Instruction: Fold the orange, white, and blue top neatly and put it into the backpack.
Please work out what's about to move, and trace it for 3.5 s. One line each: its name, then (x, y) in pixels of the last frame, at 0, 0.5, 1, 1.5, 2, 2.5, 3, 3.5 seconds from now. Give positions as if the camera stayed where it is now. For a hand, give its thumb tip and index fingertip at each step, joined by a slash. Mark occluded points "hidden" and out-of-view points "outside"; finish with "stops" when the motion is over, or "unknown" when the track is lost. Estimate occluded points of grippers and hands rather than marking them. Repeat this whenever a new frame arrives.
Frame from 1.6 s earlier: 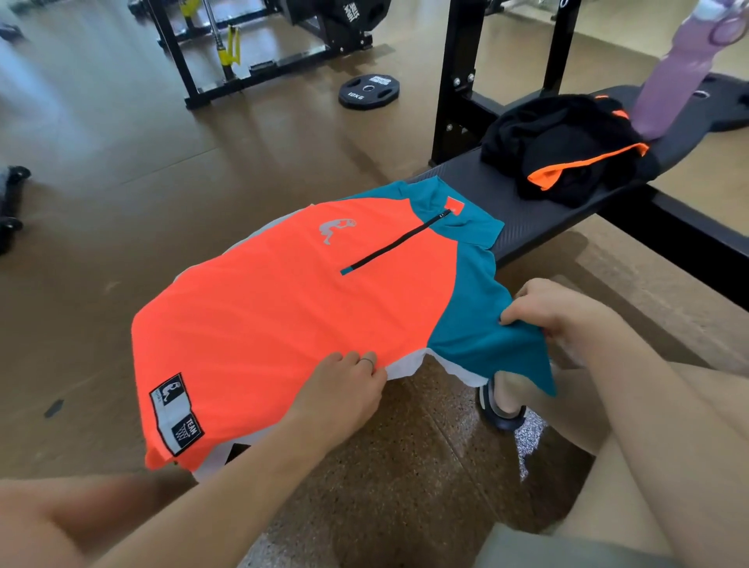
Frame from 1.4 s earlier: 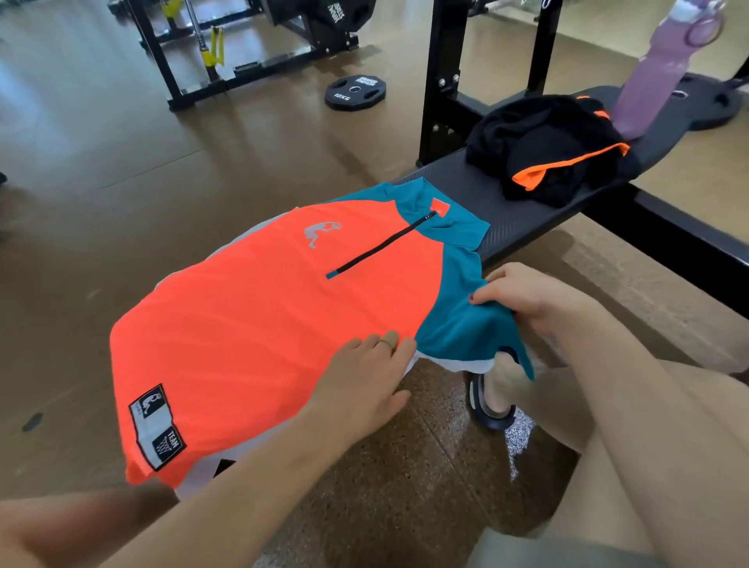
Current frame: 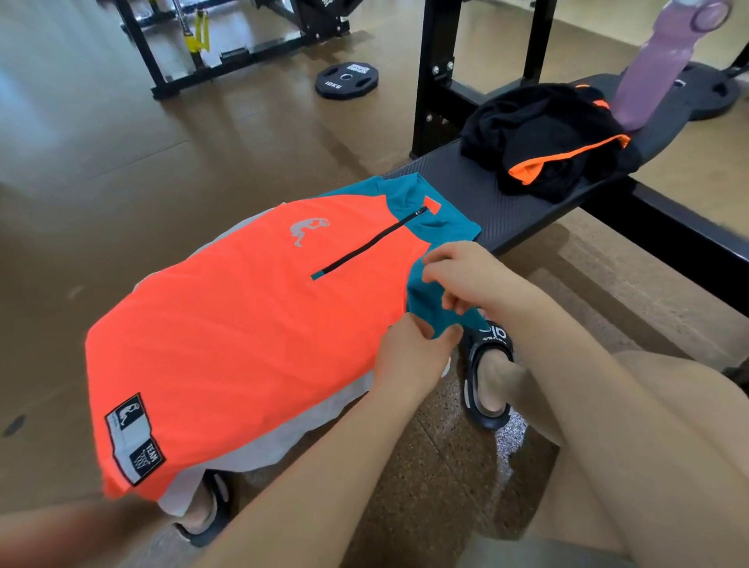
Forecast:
orange, white and teal top: (281, 322) (280, 324) (280, 322) (282, 321) (279, 309) (273, 298) (273, 304) (279, 301)
left hand: (457, 323)/(436, 340) (511, 330)/(451, 316) (424, 314)/(435, 317) (383, 376)/(392, 381) (275, 349)/(276, 337) (297, 338)/(304, 330) (327, 309)/(347, 317) (308, 324)/(293, 317)
right hand: (430, 275)/(424, 270) (461, 273)/(446, 263) (456, 264)/(434, 258) (453, 261)/(441, 246) (388, 267)/(399, 224) (433, 243)/(441, 237) (452, 247)/(453, 243) (436, 235)/(436, 232)

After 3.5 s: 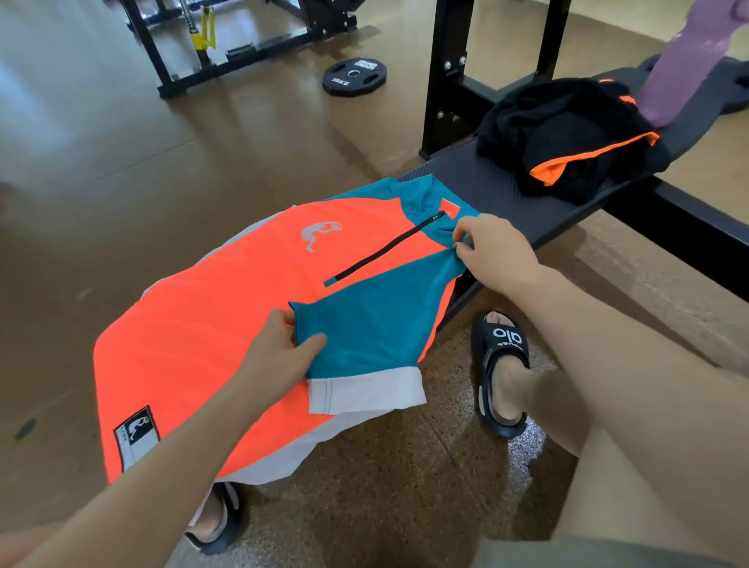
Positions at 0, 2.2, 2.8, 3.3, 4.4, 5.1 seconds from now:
orange, white and teal top: (293, 310) (330, 298) (312, 290) (306, 295) (307, 309) (311, 308)
left hand: (322, 334)/(307, 327) (296, 198)/(289, 210) (296, 170)/(307, 179) (282, 195)/(288, 172) (288, 222)/(273, 211) (284, 189)/(276, 199)
right hand: (456, 240)/(455, 236) (375, 185)/(368, 168) (369, 179)/(366, 164) (372, 196)/(361, 186) (375, 206)/(365, 199) (372, 209)/(374, 212)

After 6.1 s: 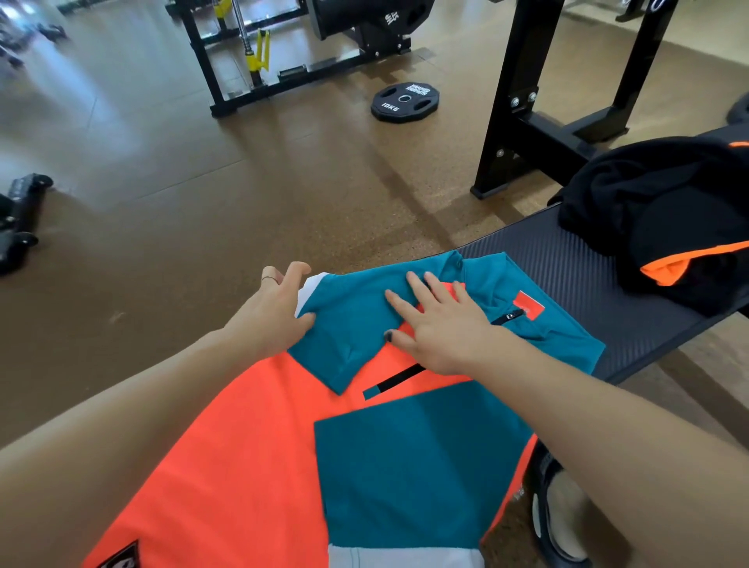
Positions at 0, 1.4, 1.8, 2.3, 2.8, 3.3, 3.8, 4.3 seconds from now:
orange, white and teal top: (339, 410) (342, 438) (323, 455) (309, 469) (268, 507) (254, 530) (280, 514) (339, 455)
left hand: (312, 312)/(307, 275) (323, 441)/(306, 376) (88, 527)/(105, 538) (81, 555)/(143, 567) outside outside/(23, 540) (64, 505)/(74, 497) (170, 348)/(169, 309)
right hand: (386, 329)/(387, 286) (449, 348)/(459, 292) outside outside outside outside outside (325, 506)/(314, 479)

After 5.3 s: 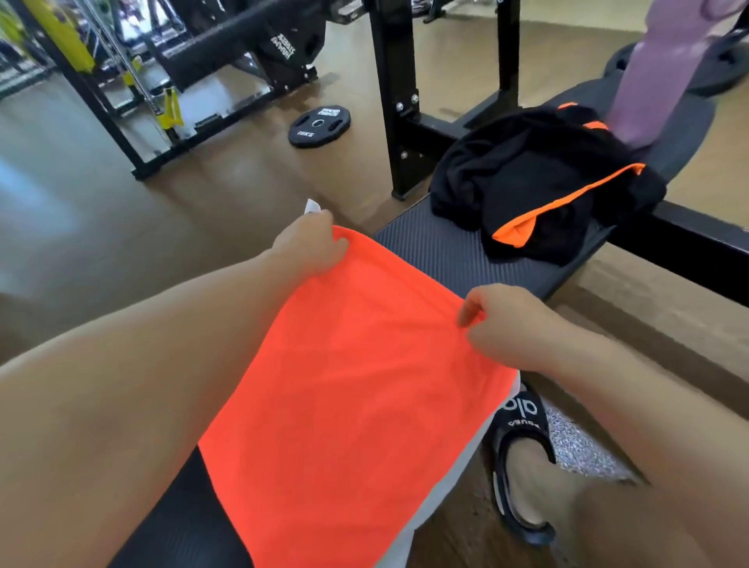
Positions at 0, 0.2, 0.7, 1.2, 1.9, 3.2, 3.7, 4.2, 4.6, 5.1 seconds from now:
orange, white and teal top: (363, 392) (377, 396) (352, 397) (344, 407) (322, 413) (190, 485) (215, 498) (228, 484) (225, 489) (209, 499)
left hand: (336, 236)/(322, 240) (360, 238)/(346, 236) (296, 307)/(258, 274) (224, 395)/(178, 395) (192, 419)/(207, 401) outside outside/(68, 551) (80, 517)/(70, 460) (95, 510)/(96, 496) outside
right hand: (479, 329)/(459, 329) (497, 333)/(485, 331) (447, 301)/(460, 283) (387, 311)/(422, 273) (378, 319)/(377, 306) (315, 460)/(305, 418) (316, 429)/(328, 406) (340, 410)/(321, 346) (320, 418)/(307, 348) (314, 413)/(292, 343)

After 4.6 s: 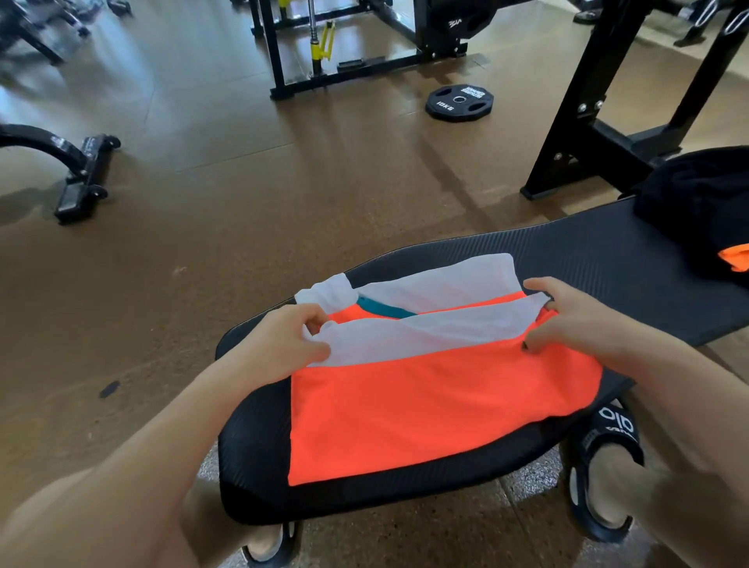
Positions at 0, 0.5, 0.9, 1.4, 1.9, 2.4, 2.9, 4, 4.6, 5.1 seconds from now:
orange, white and teal top: (431, 372) (431, 372) (418, 370) (425, 365) (424, 368) (425, 370) (425, 370) (430, 350) (425, 341) (419, 345)
left hand: (323, 348)/(329, 338) (331, 388)/(351, 380) (318, 326)/(318, 333) (309, 305)/(298, 311) (302, 319)/(318, 318) (298, 317)/(310, 317) (298, 318)/(307, 318) (304, 298)/(314, 285) (302, 287)/(314, 288) (329, 284)/(334, 273)
right hand: (529, 347)/(516, 289) (521, 342)/(505, 280) (447, 341)/(427, 332) (485, 320)/(489, 317) (512, 331)/(520, 320) (535, 335)/(533, 319) (542, 341)/(536, 324) (498, 274)/(515, 248) (515, 262)/(517, 247) (442, 278)/(432, 280)

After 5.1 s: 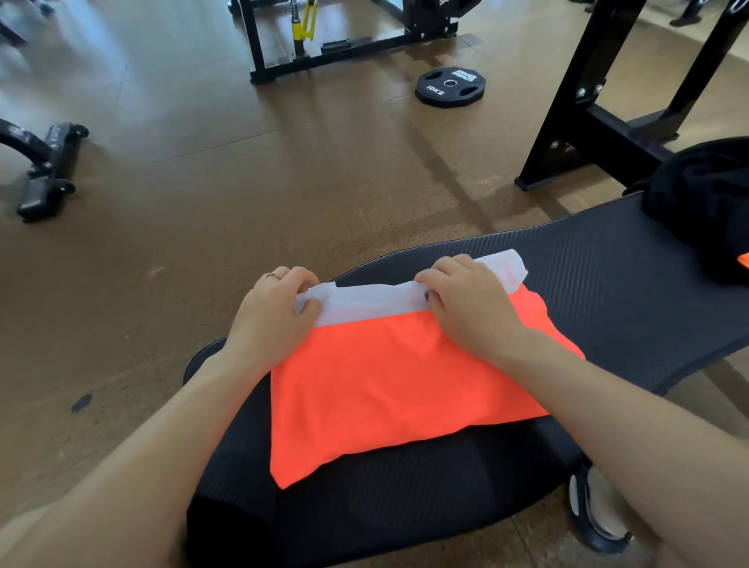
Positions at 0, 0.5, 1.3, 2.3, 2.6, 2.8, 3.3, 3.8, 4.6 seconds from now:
orange, white and teal top: (412, 365) (406, 368) (403, 364) (420, 371) (424, 370) (427, 364) (506, 376) (519, 370) (502, 356)
left hand: (311, 299)/(316, 286) (329, 294)/(331, 296) (374, 334)/(370, 285) (316, 400)/(250, 383) (320, 410)/(295, 414) (304, 402)/(289, 387) (569, 313)/(554, 292) (530, 366)/(534, 341) (455, 364)/(412, 332)
right hand: (437, 290)/(426, 291) (440, 266)/(437, 270) (426, 298)/(422, 266) (454, 384)/(446, 325) (481, 392)/(462, 328) (474, 389)/(452, 327) (588, 261)/(528, 280) (538, 346)/(534, 306) (554, 338)/(578, 294)

